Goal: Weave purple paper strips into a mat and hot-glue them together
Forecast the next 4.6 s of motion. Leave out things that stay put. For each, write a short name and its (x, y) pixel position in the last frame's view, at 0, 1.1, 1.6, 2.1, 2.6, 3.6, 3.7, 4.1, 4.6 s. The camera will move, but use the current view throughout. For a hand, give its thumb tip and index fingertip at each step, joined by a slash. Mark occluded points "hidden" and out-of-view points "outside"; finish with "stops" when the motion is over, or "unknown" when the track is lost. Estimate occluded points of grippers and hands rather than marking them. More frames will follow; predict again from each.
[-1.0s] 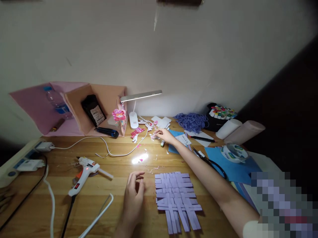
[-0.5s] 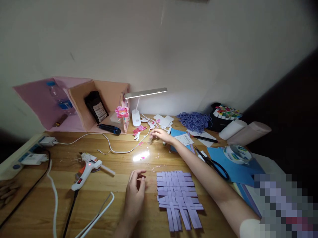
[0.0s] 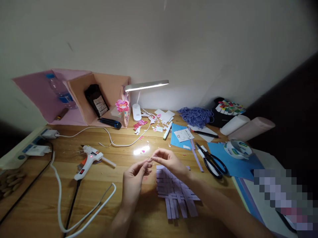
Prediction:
left hand: (149, 162)/(150, 160) (165, 177)/(161, 170) (168, 189)/(170, 184) (161, 183)/(158, 179) (168, 185)/(164, 183) (177, 195)/(171, 200) (173, 188)/(173, 192) (172, 183)/(171, 185) (180, 170)/(178, 162)
right hand: (151, 158)/(151, 160) (176, 179)/(174, 182) (171, 189)/(173, 186) (172, 190)/(170, 185) (171, 189)/(166, 185) (177, 197)/(176, 196) (182, 170)/(178, 173) (160, 130)/(159, 132) (170, 137)/(169, 139)

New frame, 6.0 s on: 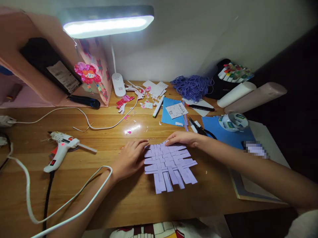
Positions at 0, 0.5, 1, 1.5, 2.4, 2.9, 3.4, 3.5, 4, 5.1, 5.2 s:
woven purple paper mat: (168, 163) (167, 159) (167, 158) (168, 157) (168, 184) outside hidden hidden (166, 185) (163, 191) (163, 194)
left hand: (145, 157)/(150, 145) (150, 147)/(153, 147) (151, 144)/(154, 144) (153, 145)/(154, 146) (146, 158)/(152, 155) (141, 206)/(139, 201) unknown
right hand: (165, 146)/(166, 148) (165, 145)/(166, 147) (165, 145)/(167, 147) (165, 146)/(167, 148) (166, 159)/(167, 161) (157, 161)/(148, 147) (166, 158)/(159, 145) (167, 157)/(160, 147) (168, 153)/(167, 158) (165, 163)/(162, 168) (166, 163)/(161, 167)

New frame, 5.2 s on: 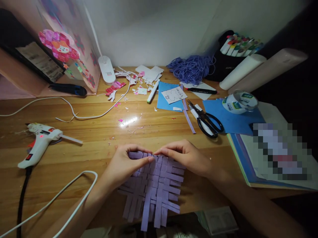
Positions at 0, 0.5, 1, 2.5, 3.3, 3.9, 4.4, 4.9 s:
woven purple paper mat: (153, 185) (151, 186) (149, 188) (149, 182) (150, 183) (154, 185) (154, 185) (156, 177)
left hand: (155, 158)/(151, 154) (152, 159)/(153, 151) (153, 162)/(154, 162) (151, 158)/(151, 154) (149, 159)/(156, 157) (150, 153)/(151, 154) (135, 135)/(136, 134) (133, 98)/(134, 98)
right hand: (160, 150)/(155, 155) (162, 156)/(159, 158) (161, 159)/(154, 157) (158, 160)/(152, 145) (156, 157)/(155, 146) (156, 161)/(154, 149) (159, 155)/(157, 148) (159, 148)/(157, 144)

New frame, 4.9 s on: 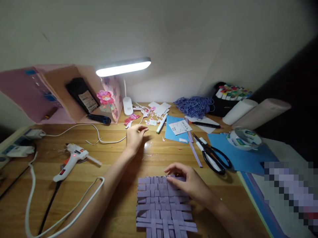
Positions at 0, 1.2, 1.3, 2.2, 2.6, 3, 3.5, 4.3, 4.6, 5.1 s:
woven purple paper mat: (163, 206) (163, 208) (164, 209) (163, 207) (163, 214) stops
left hand: (147, 129)/(148, 129) (147, 118)/(144, 115) (147, 118)/(145, 116) (152, 127)/(156, 129) (150, 157)/(164, 158) (155, 165)/(161, 161) (164, 179)/(167, 185) (163, 179)/(166, 186) (162, 180)/(168, 181) (154, 183)/(153, 169)
right hand: (167, 177)/(165, 173) (167, 182)/(164, 182) (167, 182)/(164, 182) (168, 170)/(164, 169) (171, 164)/(169, 163) (174, 165)/(174, 169) (165, 175)/(166, 178) (166, 182)/(160, 177) (166, 181)/(161, 179) (176, 150)/(174, 153)

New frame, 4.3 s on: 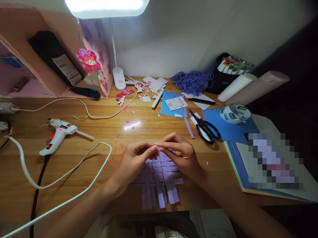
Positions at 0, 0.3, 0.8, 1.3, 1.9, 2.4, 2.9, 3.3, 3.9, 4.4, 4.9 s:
woven purple paper mat: (158, 177) (158, 177) (156, 175) (158, 181) (160, 181) (158, 162) (158, 161) (158, 158) (158, 155) (157, 155) (158, 152)
left hand: (159, 148)/(161, 153) (158, 149)/(163, 150) (149, 152)/(147, 141) (152, 162)/(147, 157) (158, 163)/(151, 162) (157, 159)/(159, 155) (157, 162)/(159, 156) (156, 156)/(156, 150) (156, 157)/(158, 151) (155, 156)/(155, 150) (153, 152)/(152, 146)
right hand: (161, 150)/(156, 145) (161, 150)/(156, 148) (172, 122)/(170, 125) (153, 99)/(152, 100) (163, 186)/(163, 181) (161, 167)/(157, 161) (161, 164)/(159, 166) (164, 153)/(164, 157) (162, 156)/(162, 156) (162, 153)/(162, 156) (180, 123)/(182, 124)

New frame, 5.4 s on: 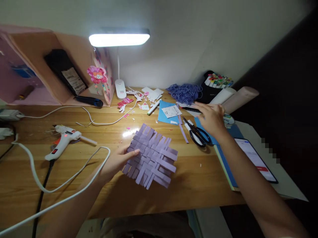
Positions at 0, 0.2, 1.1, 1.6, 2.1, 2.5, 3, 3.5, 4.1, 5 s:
woven purple paper mat: (150, 156) (151, 174) (152, 149) (150, 145) (153, 142) (165, 131) (144, 161) (150, 162) (148, 163) (148, 163)
white hot glue gun: (65, 138) (65, 138) (65, 138) (65, 138) (65, 138) (65, 138) (65, 138) (65, 138) (65, 138) (128, 139)
left hand: (144, 150)/(145, 150) (146, 160)/(147, 163) (149, 165)/(147, 177) (146, 161)/(147, 165) (150, 161)/(152, 167) (144, 159)/(144, 154) (132, 162)/(128, 152) (127, 181)/(119, 163) (49, 154)/(28, 150) (125, 161)/(118, 169)
right hand: (194, 113)/(192, 109) (174, 128)/(167, 129) (162, 140)/(159, 136) (168, 141)/(157, 142) (157, 154)/(154, 147) (166, 146)/(164, 144) (172, 140)/(169, 134) (156, 152)/(152, 146) (174, 140)/(167, 138) unknown

